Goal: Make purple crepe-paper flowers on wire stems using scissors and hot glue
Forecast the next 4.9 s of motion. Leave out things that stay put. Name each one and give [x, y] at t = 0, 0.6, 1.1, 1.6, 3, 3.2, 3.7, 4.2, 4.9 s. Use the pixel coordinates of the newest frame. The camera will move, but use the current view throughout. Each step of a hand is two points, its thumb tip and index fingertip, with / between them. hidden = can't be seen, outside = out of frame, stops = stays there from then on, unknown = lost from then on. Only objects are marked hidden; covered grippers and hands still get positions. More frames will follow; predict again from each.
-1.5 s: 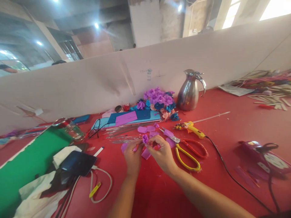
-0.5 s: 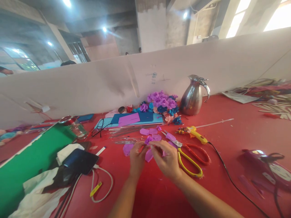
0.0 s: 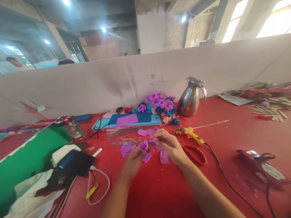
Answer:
scissors with yellow and red handles: [187, 151] [187, 151] [187, 151] [187, 151] [182, 168] [181, 175] [181, 175] [182, 175] [188, 173]
left hand: [147, 149]/[150, 153] [147, 153]/[149, 154] [148, 152]/[152, 151] [146, 148]/[149, 150] [141, 145]/[145, 143] [142, 146]/[146, 143] [144, 146]/[148, 144] [144, 147]/[149, 146] [144, 147]/[149, 148]
right hand: [156, 142]/[152, 140] [153, 151]/[153, 150] [152, 154]/[151, 155] [161, 148]/[155, 153] [185, 173]/[175, 161] [185, 178]/[172, 167] [178, 176]/[170, 167] [179, 177]/[171, 169] [187, 184]/[179, 169]

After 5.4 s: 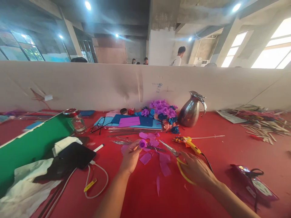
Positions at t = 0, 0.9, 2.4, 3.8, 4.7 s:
purple crepe-paper flower on wire stem: [143, 144] [151, 142] [149, 143] [140, 134] [138, 141]
purple crepe-paper petal: [145, 159] [145, 159] [145, 159] hidden [149, 148]
left hand: [143, 145]/[145, 145] [151, 148]/[154, 146] [151, 149]/[151, 150] [141, 140]/[141, 143] [149, 147]/[148, 145]
right hand: [181, 163]/[177, 155] [153, 148]/[150, 146] [150, 151]/[150, 153] [150, 158]/[147, 158] [154, 147]/[152, 150]

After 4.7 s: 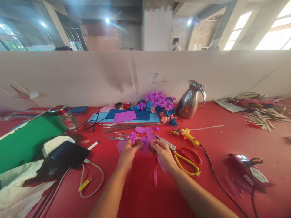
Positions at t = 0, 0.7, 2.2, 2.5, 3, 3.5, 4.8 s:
purple crepe-paper flower on wire stem: [133, 137] [135, 137] [124, 134] [126, 135] [136, 141] [135, 140] [126, 141]
purple crepe-paper petal: hidden hidden [136, 141] [139, 141] [145, 142] [143, 143] [138, 143]
purple crepe-paper petal: [145, 144] [145, 146] [146, 146] [143, 150] [143, 150] [143, 150] [141, 152]
left hand: [145, 143]/[143, 140] [145, 143]/[142, 139] [136, 139]/[134, 138] [138, 139]/[136, 140] [146, 145]/[144, 147] [147, 144]/[147, 141] [125, 150]/[124, 150]
right hand: [150, 142]/[148, 146] [149, 143]/[147, 148] [150, 144]/[149, 147] [151, 145]/[150, 141] [154, 138]/[151, 141] [149, 146]/[151, 139] [146, 158]/[142, 155]

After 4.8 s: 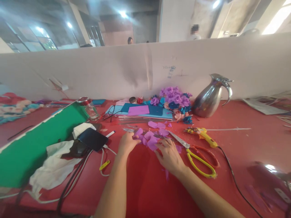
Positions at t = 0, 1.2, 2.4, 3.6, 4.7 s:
yellow hot glue gun: [202, 133] [202, 133] [202, 133] hidden [211, 126]
purple crepe-paper petal: [152, 144] [154, 145] [154, 144] [151, 157] [151, 157]
right hand: [157, 150]/[154, 147] [158, 149]/[154, 149] [158, 149]/[154, 151] [189, 130]/[187, 129] [204, 132]/[207, 130]

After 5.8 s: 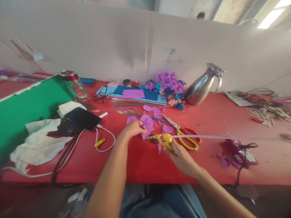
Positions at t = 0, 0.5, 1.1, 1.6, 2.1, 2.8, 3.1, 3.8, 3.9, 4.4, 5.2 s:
yellow hot glue gun: [164, 140] [164, 139] [164, 138] [167, 136] [167, 136] [162, 139] [163, 138] [163, 138] [162, 138] [165, 136] [167, 134]
right hand: [165, 147]/[163, 143] [165, 146]/[163, 142] [167, 145]/[166, 143] [169, 143]/[170, 144] [170, 142]/[171, 143] [165, 145]/[166, 146] [167, 145]/[169, 148] [166, 144]/[167, 146] [166, 144]/[167, 147] [169, 142]/[170, 144] [169, 140]/[171, 141]

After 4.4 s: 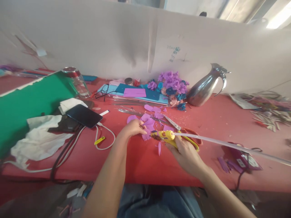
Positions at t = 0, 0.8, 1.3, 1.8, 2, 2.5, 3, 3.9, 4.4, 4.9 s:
purple crepe-paper flower on wire stem: hidden hidden hidden hidden hidden hidden hidden [153, 116] [154, 112] [160, 112]
yellow hot glue gun: [166, 136] [167, 135] [167, 135] [163, 137] [165, 136] [167, 134] [191, 113] stops
purple crepe-paper petal: [150, 124] [150, 124] [150, 124] [150, 124] [150, 124] [150, 124] [150, 124] [160, 119] [170, 109] [172, 110]
left hand: [146, 134]/[144, 131] [145, 134]/[144, 131] [146, 134]/[144, 131] [145, 134]/[144, 131] [146, 134]/[144, 131] [146, 134]/[144, 131] [149, 128]/[147, 127] [157, 121]/[155, 119] [156, 115]/[157, 121] [162, 118]/[161, 122]
right hand: [169, 143]/[170, 145] [170, 141]/[171, 142] [170, 142]/[171, 142] [168, 144]/[168, 145] [168, 143]/[170, 144] [170, 140]/[171, 141] [186, 113]/[190, 119] [160, 124]/[157, 125] [174, 110]/[171, 115] [174, 110]/[171, 114]

